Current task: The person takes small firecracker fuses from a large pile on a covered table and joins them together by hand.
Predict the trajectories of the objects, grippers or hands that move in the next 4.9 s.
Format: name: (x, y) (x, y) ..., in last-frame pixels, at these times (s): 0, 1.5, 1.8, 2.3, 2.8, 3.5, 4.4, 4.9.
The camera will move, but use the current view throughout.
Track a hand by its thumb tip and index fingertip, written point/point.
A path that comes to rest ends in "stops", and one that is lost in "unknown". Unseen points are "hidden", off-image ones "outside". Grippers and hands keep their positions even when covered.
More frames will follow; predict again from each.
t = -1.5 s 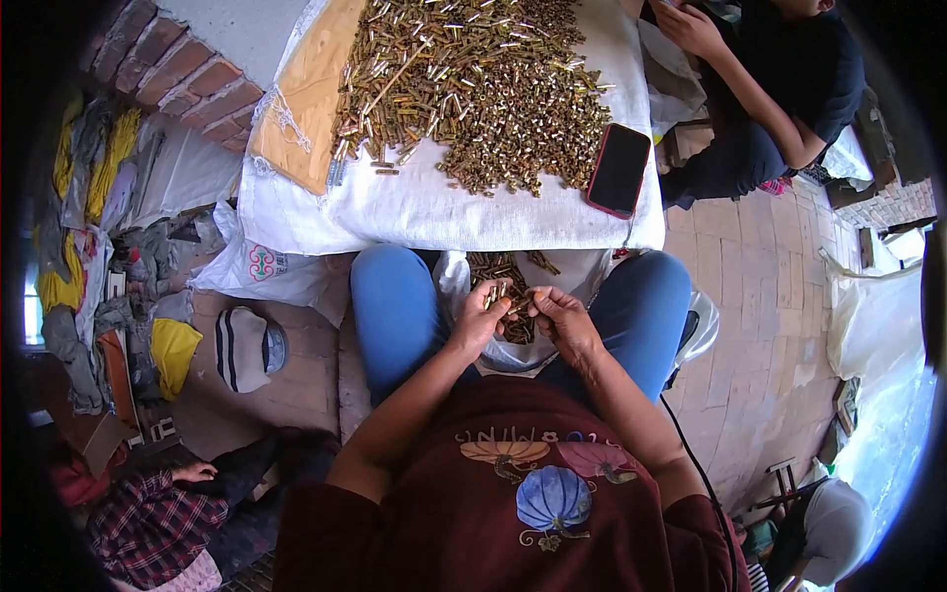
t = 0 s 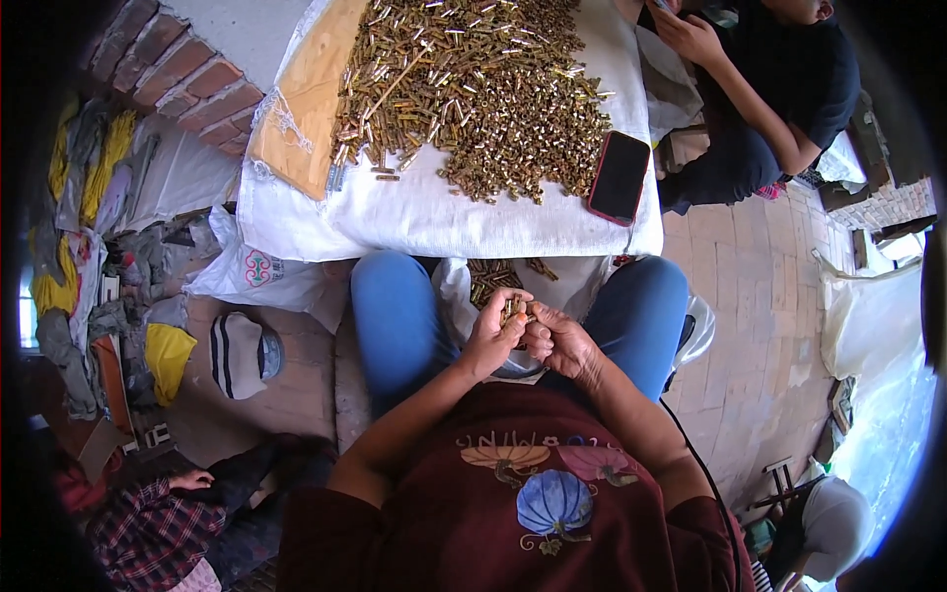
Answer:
left hand: (526, 314)/(527, 299) (514, 316)/(518, 304) (515, 322)/(516, 311) (520, 312)/(516, 296) (511, 312)/(512, 305) (510, 316)/(515, 306) (513, 321)/(510, 315) (505, 311)/(507, 300)

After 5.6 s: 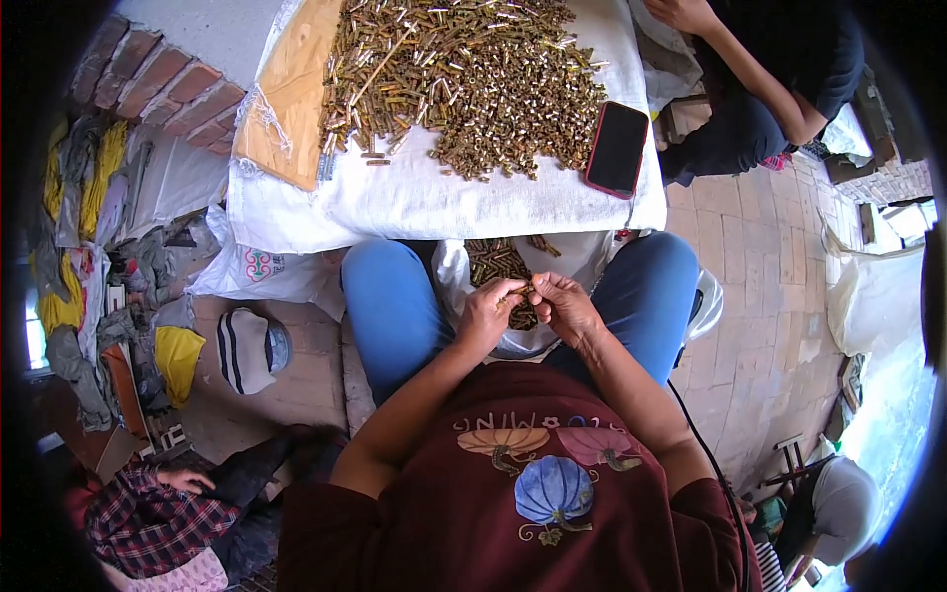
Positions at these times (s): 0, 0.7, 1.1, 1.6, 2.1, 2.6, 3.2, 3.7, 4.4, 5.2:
handful of brass-colored fuse tubes: (506, 297) (514, 298) (504, 295) (490, 287) (490, 281) (493, 288) (494, 291) stops
handful of small brass caps: hidden hidden (543, 157) (578, 169) (552, 209) (539, 286) (532, 292) stops
left hand: (517, 297)/(520, 284) (529, 293)/(530, 288) (504, 283)/(509, 270) (500, 281)/(501, 259) (501, 278)/(501, 256) (506, 284)/(508, 274) (512, 287)/(511, 277) (515, 288)/(515, 276) (510, 290)/(511, 288) (505, 290)/(507, 286)
right hand: (539, 276)/(537, 286) (534, 273)/(543, 280) (526, 173)/(544, 157) (578, 153)/(573, 158) (556, 189)/(541, 193) (541, 269)/(539, 274) (532, 276)/(529, 287) (533, 277)/(527, 286) (531, 272)/(528, 283) (528, 279)/(527, 289)

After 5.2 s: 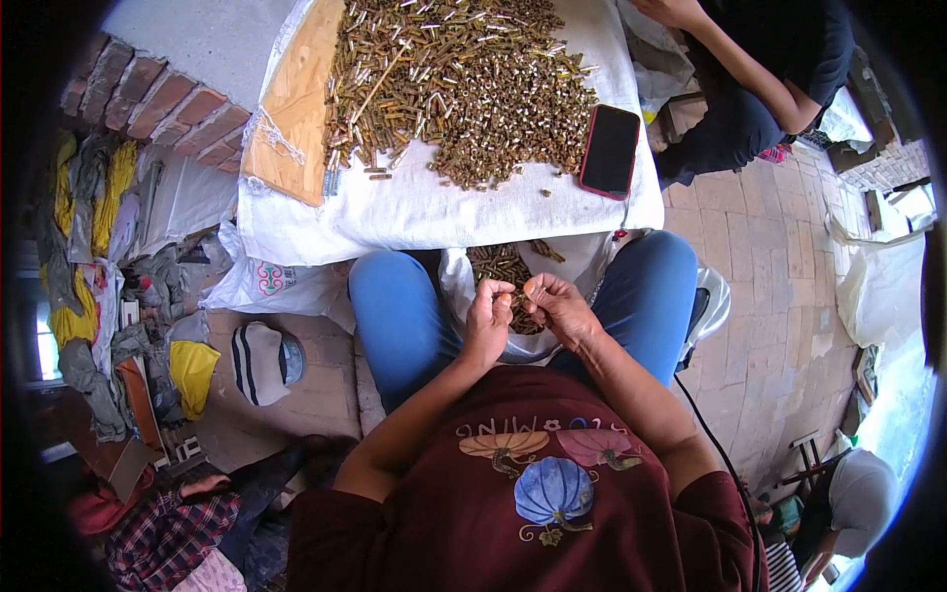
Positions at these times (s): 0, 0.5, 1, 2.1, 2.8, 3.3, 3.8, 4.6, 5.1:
thin wooden stick: (379, 83) (379, 83) (379, 83) (379, 83) (379, 83) (379, 83) (385, 66) (372, 101) (385, 118)
handful of brass-colored fuse tubes: hidden hidden hidden hidden hidden hidden (377, 112) (391, 133) (419, 189)
left hand: (507, 296)/(510, 291) (511, 296)/(513, 287) (511, 304)/(513, 286) (520, 297)/(513, 277) (388, 163)/(359, 157) (395, 111)/(360, 106) (390, 105)/(373, 103) (383, 119)/(396, 109) (405, 164)/(423, 158)

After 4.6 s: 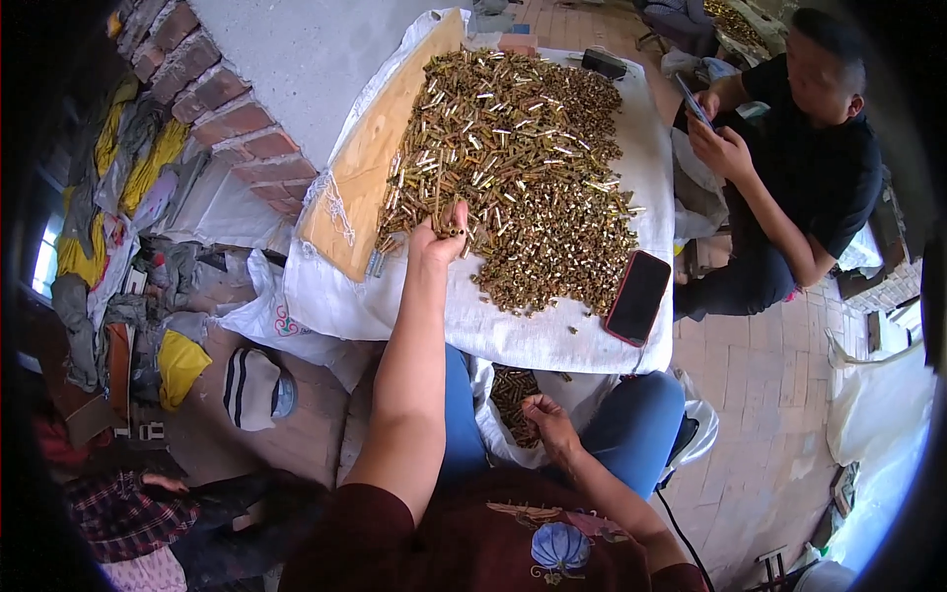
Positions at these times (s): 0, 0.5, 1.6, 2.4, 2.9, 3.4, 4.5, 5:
thin wooden stick: (438, 192) (449, 219) (457, 267) stops
handful of brass-colored fuse tubes: (447, 226) (461, 291) (498, 369) (519, 403) (519, 402) (520, 404) (520, 383) (519, 404)
handful of small brass caps: (533, 411) (535, 410) (544, 405) (552, 407) (553, 407) (547, 410) (563, 382) (551, 404)
left hand: (443, 211)/(457, 205) (454, 264)/(472, 263) (493, 344)/(506, 341) (534, 409)/(542, 398) (532, 409)/(539, 397) (533, 406)/(540, 394) (515, 373)/(518, 373) (521, 393)/(523, 392)
right hand: (527, 404)/(526, 408) (529, 401)/(525, 405) (544, 392)/(541, 397) (561, 394)/(555, 401) (559, 396)/(555, 403) (551, 400)/(549, 410) (563, 368)/(560, 378) (558, 385)/(546, 394)

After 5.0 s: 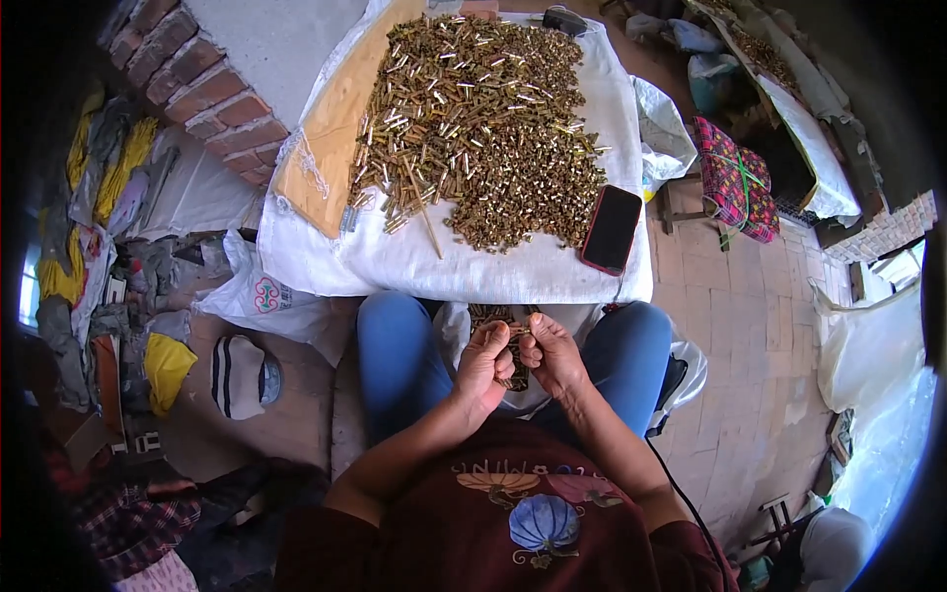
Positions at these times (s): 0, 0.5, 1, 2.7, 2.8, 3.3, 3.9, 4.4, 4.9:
handful of brass-colored fuse tubes: (500, 340) (500, 342) (492, 351) (510, 329) (509, 331) (481, 348) (500, 365) (498, 366) (490, 354)
left hand: (500, 328)/(502, 328) (506, 331)/(507, 332) (481, 327)/(493, 322) (513, 323)/(517, 330) (510, 322)/(515, 329) (497, 340)/(499, 331) (518, 364)/(519, 357) (513, 364)/(513, 358) (482, 333)/(494, 332)
right hand: (537, 316)/(526, 326) (535, 317)/(530, 328) (530, 278)/(547, 270) (555, 305)/(546, 310) (553, 306)/(544, 313) (560, 352)/(557, 359) (538, 351)/(536, 360) (531, 351)/(528, 363) (539, 347)/(528, 349)

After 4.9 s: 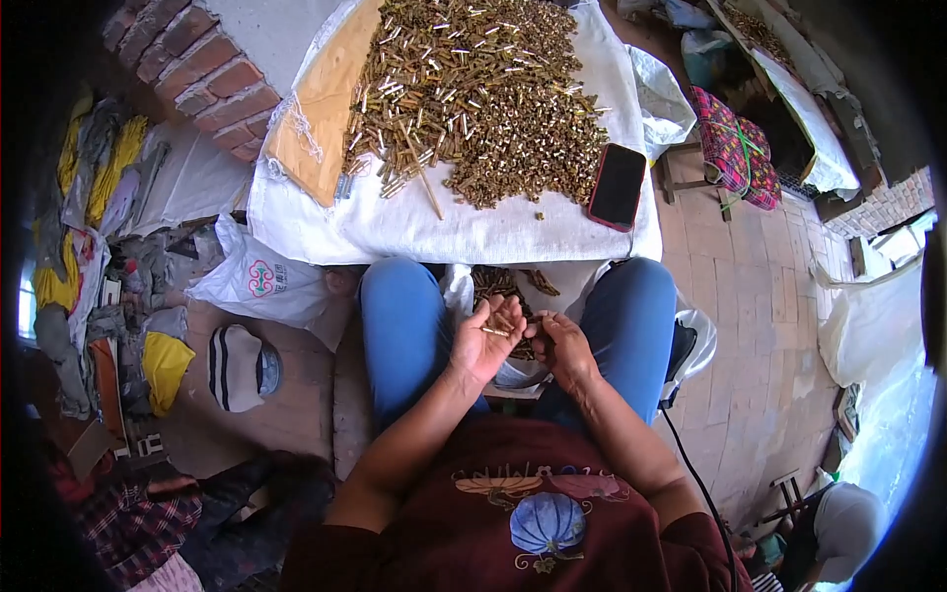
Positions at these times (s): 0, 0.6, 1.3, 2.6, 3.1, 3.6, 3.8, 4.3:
left hand: (488, 302)/(500, 300) (520, 331)/(524, 318) (521, 334)/(524, 325) (490, 307)/(513, 316) (513, 321)/(519, 326) (515, 323)/(530, 330) (510, 318)/(529, 325) (505, 322)/(509, 315)

